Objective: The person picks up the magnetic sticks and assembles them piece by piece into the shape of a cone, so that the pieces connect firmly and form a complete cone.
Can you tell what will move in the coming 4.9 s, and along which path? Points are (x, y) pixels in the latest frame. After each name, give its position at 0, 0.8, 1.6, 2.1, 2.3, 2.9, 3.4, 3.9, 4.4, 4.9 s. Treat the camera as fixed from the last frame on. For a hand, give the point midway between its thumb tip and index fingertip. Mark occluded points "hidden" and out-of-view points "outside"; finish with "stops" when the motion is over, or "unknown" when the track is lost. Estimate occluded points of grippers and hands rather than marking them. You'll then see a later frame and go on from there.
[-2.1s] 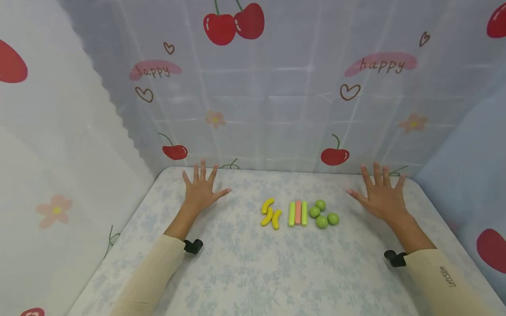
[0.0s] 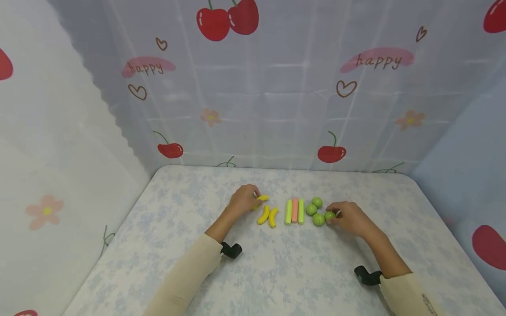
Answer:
yellow curved magnetic stick: (262, 198) (256, 209) (265, 245) (268, 254) (269, 255) (272, 260) (273, 268) stops
green magnetic ball: (330, 217) (334, 211) (311, 218) (293, 230) (286, 236) (281, 241) (279, 246) stops
left hand: (264, 201) (259, 210) (272, 244) (277, 253) stops
right hand: (329, 218) (334, 212) (310, 219) (293, 231) (286, 237) (282, 242) (279, 247) (284, 221) (277, 214) (274, 218)

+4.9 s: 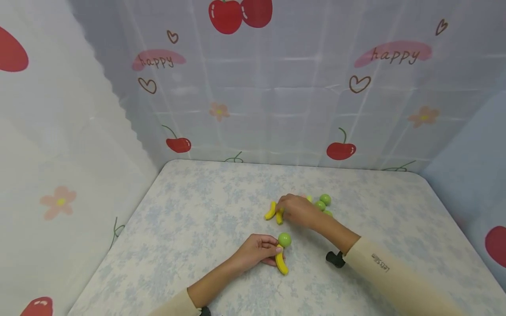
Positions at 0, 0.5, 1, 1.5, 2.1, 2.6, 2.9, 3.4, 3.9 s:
yellow curved magnetic stick: (281, 262) (280, 259) (280, 252) (279, 252) (280, 253) (279, 260) (281, 264) (282, 266) (276, 266)
yellow curved magnetic stick: (279, 216) (278, 216) (285, 214) (292, 219) (291, 221) (287, 226) (285, 229) (283, 230) (276, 232)
green magnetic ball: (285, 240) (282, 236) (277, 230) (274, 230) (275, 231) (274, 239) (273, 245) (272, 247) (265, 249)
left hand: (285, 248) (283, 246) (280, 241) (280, 240) (281, 241) (281, 240) (281, 241) (284, 237) (280, 234)
right hand: (282, 215) (280, 216) (287, 215) (294, 222) (292, 224) (288, 228) (286, 231) (285, 232) (315, 214)

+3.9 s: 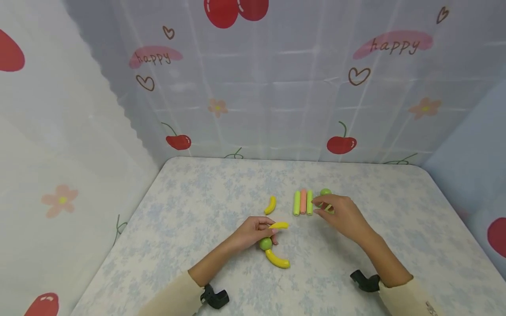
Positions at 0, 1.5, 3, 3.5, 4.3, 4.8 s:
yellow curved magnetic stick: (277, 261) (287, 255) (288, 261) stops
yellow curved magnetic stick: (277, 226) (272, 225) (268, 236) (265, 242) stops
green magnetic ball: (266, 244) (269, 245) (270, 255) (271, 260) stops
green magnetic ball: (327, 209) (304, 217) (282, 224) (277, 228) stops
left hand: (280, 229) (278, 226) (276, 230) (274, 235) stops
right hand: (316, 209) (305, 218) (283, 224) (278, 227) (277, 205) (273, 203)

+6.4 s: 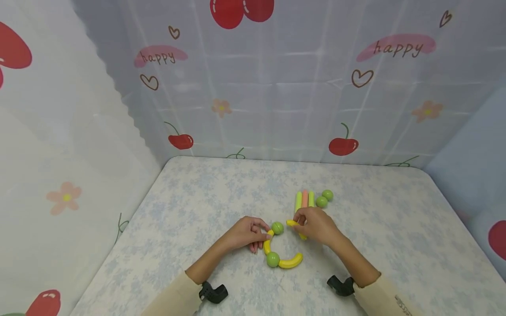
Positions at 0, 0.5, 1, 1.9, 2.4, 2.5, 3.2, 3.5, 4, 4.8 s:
yellow curved magnetic stick: (291, 263) (291, 263) (297, 264) (298, 266) (300, 264) (302, 260) (306, 253) stops
yellow curved magnetic stick: (267, 242) (267, 242) (269, 247) (269, 250) (269, 256) (272, 261) (280, 269) stops
yellow curved magnetic stick: (296, 226) (295, 229) (294, 231) (295, 232) (287, 230) (281, 230) (277, 234) stops
green magnetic ball: (273, 259) (273, 259) (278, 264) (279, 266) (285, 269) (290, 271) (300, 269) stops
green magnetic ball: (277, 228) (277, 228) (276, 232) (278, 234) (271, 237) (268, 241) (269, 251) stops
green magnetic ball: (322, 202) (322, 202) (322, 202) (322, 202) (322, 202) (322, 202) (322, 202) (322, 203) (322, 202) (314, 210)
left hand: (273, 236) (273, 236) (273, 238) (291, 228) (284, 231) stops
right hand: (296, 227) (294, 229) (293, 231) (303, 254) (301, 259) (302, 255) (308, 241) (320, 205) (325, 202) (317, 212)

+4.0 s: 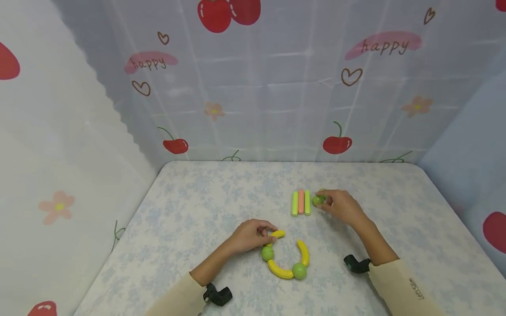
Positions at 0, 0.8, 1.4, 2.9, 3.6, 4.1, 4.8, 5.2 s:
yellow curved magnetic stick: (304, 252) (304, 252) (304, 252) (303, 247) (302, 240) stops
yellow curved magnetic stick: (279, 271) (279, 271) (279, 271) (282, 269) (287, 266) stops
green magnetic ball: (300, 270) (300, 270) (300, 270) (301, 263) (304, 256) stops
green magnetic ball: (318, 201) (310, 209) (291, 227) (286, 229) stops
right hand: (320, 201) (313, 211) (293, 229) (303, 242) (301, 236) (300, 235) (307, 213) (312, 203)

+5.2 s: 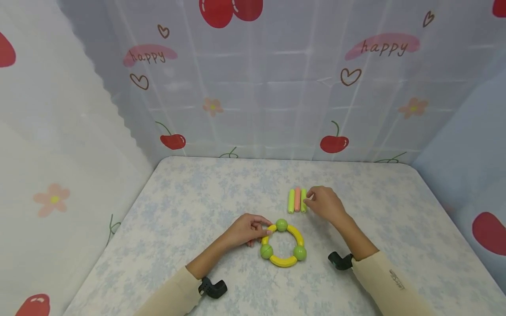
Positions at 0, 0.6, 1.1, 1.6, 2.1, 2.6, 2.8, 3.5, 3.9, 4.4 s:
light green straight magnetic stick: (304, 200) (303, 199) (303, 199) (304, 198) (302, 192) (295, 197) (293, 199) (284, 210) stops
right hand: (308, 201) (305, 198) (306, 198) (308, 197) (304, 192) (296, 201) (293, 203) (285, 216) (285, 218) (285, 224)

